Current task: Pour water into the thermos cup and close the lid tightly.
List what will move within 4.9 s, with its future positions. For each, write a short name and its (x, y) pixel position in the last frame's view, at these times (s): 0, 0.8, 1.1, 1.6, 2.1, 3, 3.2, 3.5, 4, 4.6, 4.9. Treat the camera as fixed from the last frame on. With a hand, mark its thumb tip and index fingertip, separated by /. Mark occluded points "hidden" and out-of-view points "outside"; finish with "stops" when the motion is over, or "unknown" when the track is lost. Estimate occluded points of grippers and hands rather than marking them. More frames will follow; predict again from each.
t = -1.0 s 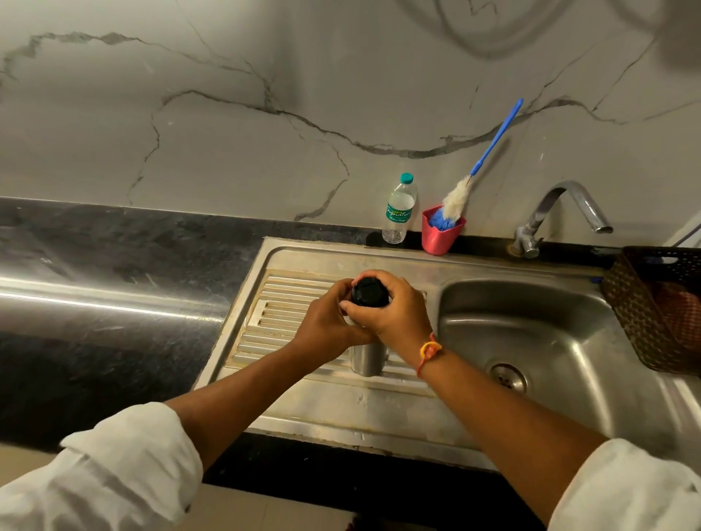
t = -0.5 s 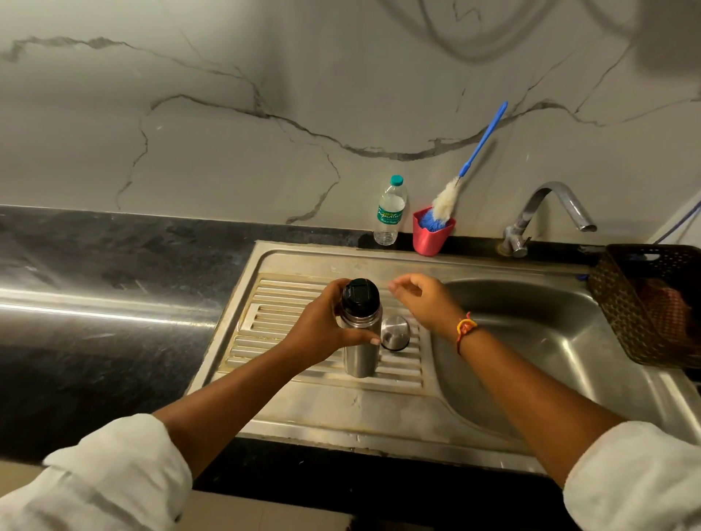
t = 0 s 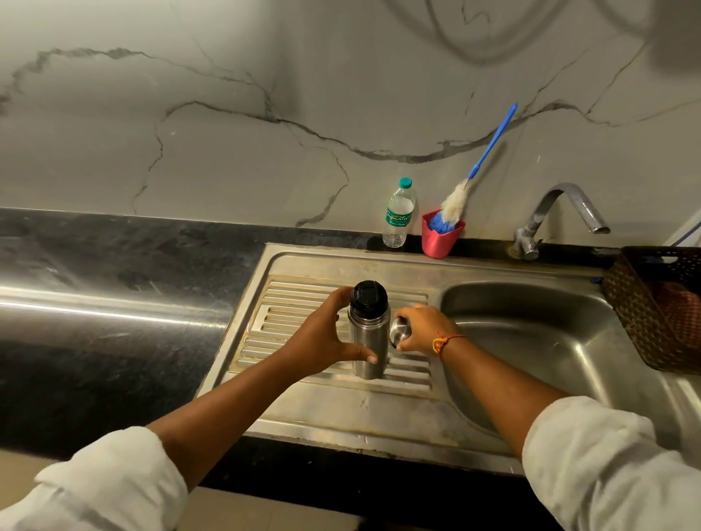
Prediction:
steel thermos cup lid: (401, 332) (365, 303) (357, 302) (363, 301) (366, 314) (363, 306) (360, 307) (356, 305) (362, 310) (357, 302) (362, 304)
left hand: (378, 357)/(360, 291) (375, 342)/(367, 299) (376, 342)/(365, 302) (378, 344)/(366, 297) (379, 342)/(361, 298) (379, 343)/(362, 300) (380, 343)/(363, 294) (381, 342)/(363, 304) (382, 343)/(363, 294) (378, 341)/(368, 302) (374, 343)/(373, 307)
right hand: (396, 345)/(398, 318) (372, 320)/(345, 283) (350, 314)/(357, 277) (355, 307)/(350, 279) (335, 289)/(368, 274) (348, 286)/(383, 284) (367, 320)/(345, 286) (358, 314)/(353, 280) (357, 328)/(345, 294) (342, 312)/(358, 283) (359, 326)/(350, 285)

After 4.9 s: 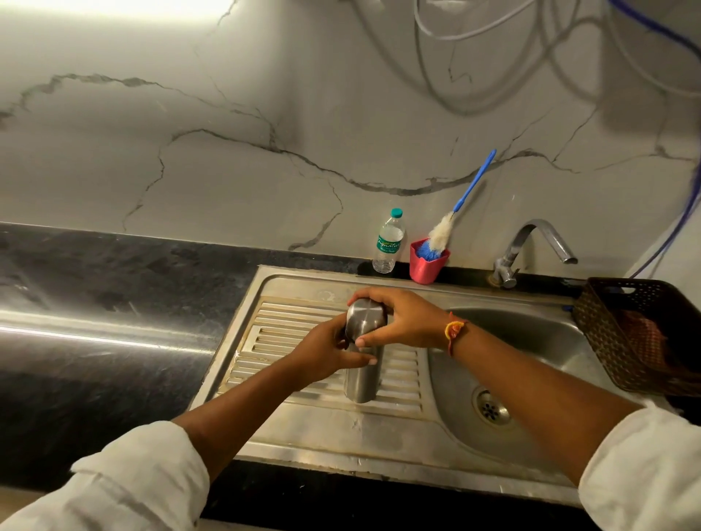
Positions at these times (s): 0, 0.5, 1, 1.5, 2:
stainless steel thermos body: (364, 371) (363, 371) (361, 358) (352, 340) (354, 340)
steel thermos cup lid: (365, 319) (365, 315) (363, 305) (351, 290) (352, 292)
left hand: (371, 361)/(370, 326) (371, 357)/(366, 324) (372, 345)/(365, 316) (363, 325)/(350, 297) (366, 344)/(345, 290)
right hand: (359, 342)/(350, 303) (343, 325)/(363, 291) (345, 316)/(358, 279) (343, 305)/(348, 270) (352, 305)/(360, 262)

